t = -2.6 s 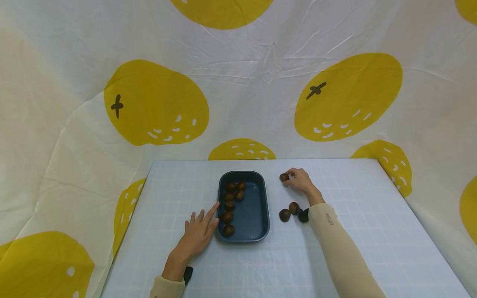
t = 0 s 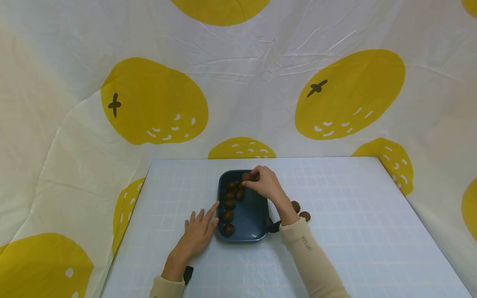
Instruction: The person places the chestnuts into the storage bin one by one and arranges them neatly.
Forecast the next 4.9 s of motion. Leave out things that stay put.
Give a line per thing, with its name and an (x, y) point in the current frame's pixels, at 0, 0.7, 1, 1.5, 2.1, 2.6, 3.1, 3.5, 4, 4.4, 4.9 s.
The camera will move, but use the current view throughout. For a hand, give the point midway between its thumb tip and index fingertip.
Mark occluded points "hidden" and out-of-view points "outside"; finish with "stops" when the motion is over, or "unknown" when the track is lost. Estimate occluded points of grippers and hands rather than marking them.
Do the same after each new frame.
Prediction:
brown chestnut: (247, 177) (237, 187) (236, 192) (238, 202) stops
right hand: (246, 181) (237, 190) (236, 196) (237, 205) (238, 206) (234, 204) (240, 190) (252, 189) (269, 190) (284, 195) (304, 210)

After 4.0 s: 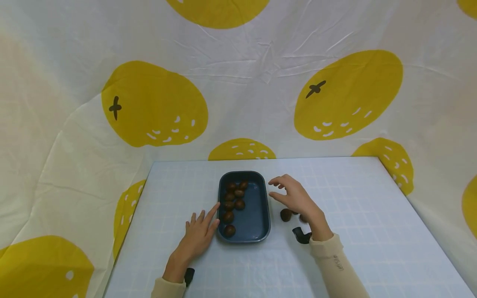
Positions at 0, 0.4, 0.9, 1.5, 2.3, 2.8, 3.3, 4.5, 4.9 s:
brown chestnut: (303, 219) (303, 219) (303, 219) (305, 218) (305, 216) (302, 213) (294, 209) (254, 194) (238, 192)
right hand: (270, 191) (284, 196) (305, 210) (307, 220) (306, 220) (303, 217) (292, 213) (253, 198) (237, 196)

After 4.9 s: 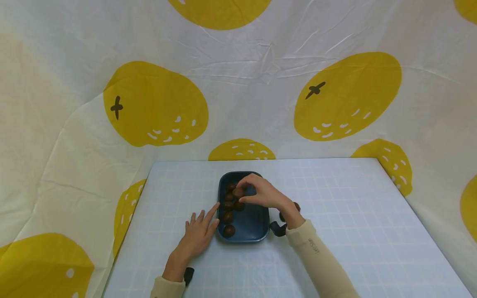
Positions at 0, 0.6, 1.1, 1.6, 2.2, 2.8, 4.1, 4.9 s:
brown chestnut: (238, 192) (230, 202) (234, 209) (236, 210) stops
right hand: (237, 196) (229, 205) (233, 212) (235, 213) (237, 215) (233, 209) (278, 194) (296, 209)

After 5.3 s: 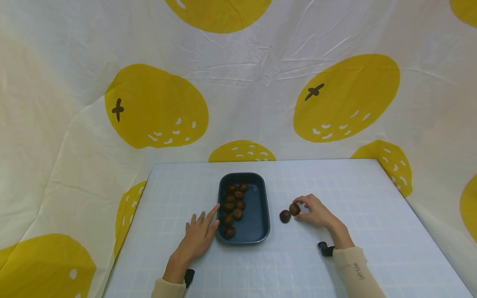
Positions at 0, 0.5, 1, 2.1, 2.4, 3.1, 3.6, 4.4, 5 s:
brown chestnut: (294, 209) (294, 209) (296, 207) (270, 198) (260, 196) (236, 202) (231, 213) (237, 224) (246, 234)
right hand: (295, 212) (295, 212) (296, 211) (269, 201) (259, 200) (235, 206) (230, 217) (236, 227) (237, 227)

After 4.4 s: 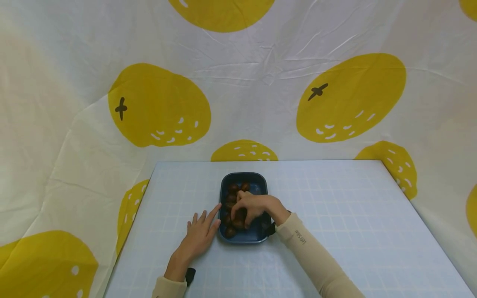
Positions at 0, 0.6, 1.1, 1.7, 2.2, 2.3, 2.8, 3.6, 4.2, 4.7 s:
brown chestnut: (238, 223) (247, 234) stops
right hand: (238, 227) (238, 227) (229, 210) (247, 196) (269, 197) (273, 198) (284, 206) (288, 219) stops

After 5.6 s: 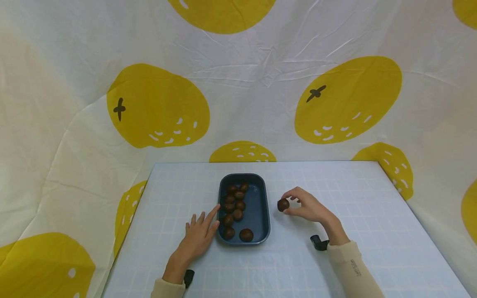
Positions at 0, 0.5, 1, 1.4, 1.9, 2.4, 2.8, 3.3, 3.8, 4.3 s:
brown chestnut: (283, 204) (272, 197) (255, 193) (241, 195) (231, 202) (234, 216) (237, 221) (239, 224) stops
right hand: (283, 207) (272, 200) (253, 197) (239, 198) (230, 204) (233, 220) (236, 225) (238, 227) (236, 226) (234, 212)

